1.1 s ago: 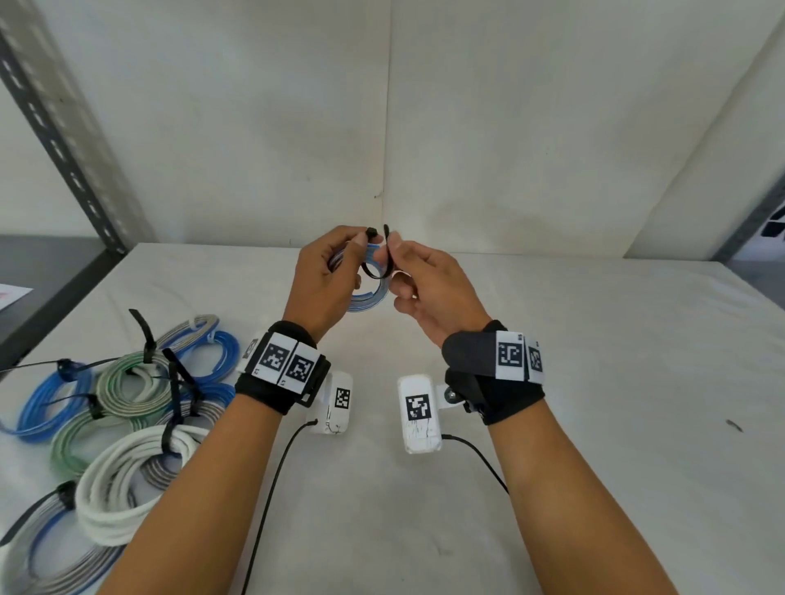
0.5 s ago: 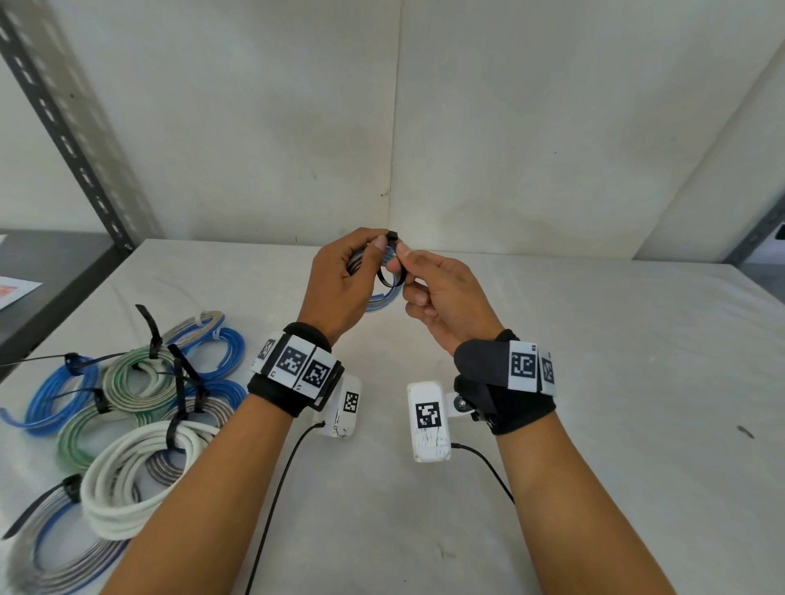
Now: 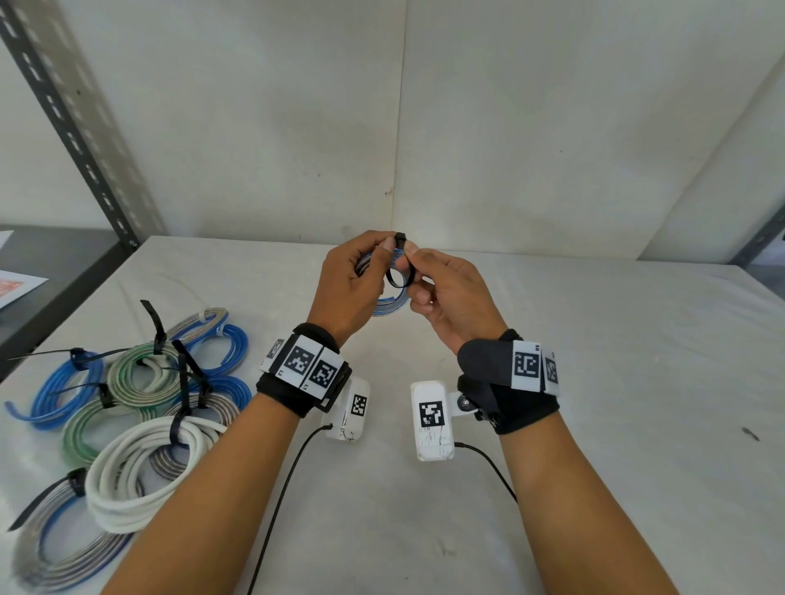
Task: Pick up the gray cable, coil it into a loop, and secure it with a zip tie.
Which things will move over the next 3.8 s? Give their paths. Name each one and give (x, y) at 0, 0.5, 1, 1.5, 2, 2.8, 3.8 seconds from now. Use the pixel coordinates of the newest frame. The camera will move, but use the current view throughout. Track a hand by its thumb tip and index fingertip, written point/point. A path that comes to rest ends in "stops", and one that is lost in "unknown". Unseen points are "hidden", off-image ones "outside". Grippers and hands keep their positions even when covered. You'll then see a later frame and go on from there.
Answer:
small gray-blue coiled cable: (383, 282) (391, 282) (408, 308) (431, 317) (427, 320) (370, 281) (271, 322)
black zip tie: (400, 260) (410, 276) (436, 272) (446, 278) (449, 278) (377, 254) (253, 295)
left hand: (385, 239)/(403, 241) (403, 248)/(411, 257) (422, 270)/(431, 288) (442, 281)/(429, 311) (444, 291)/(432, 314) (350, 279)/(354, 271) (256, 318)/(253, 314)
right hand: (409, 249)/(399, 267) (413, 238)/(405, 260) (448, 239)/(450, 248) (464, 235)/(452, 247) (462, 244)/(454, 252) (401, 272)/(396, 268) (288, 306)/(292, 311)

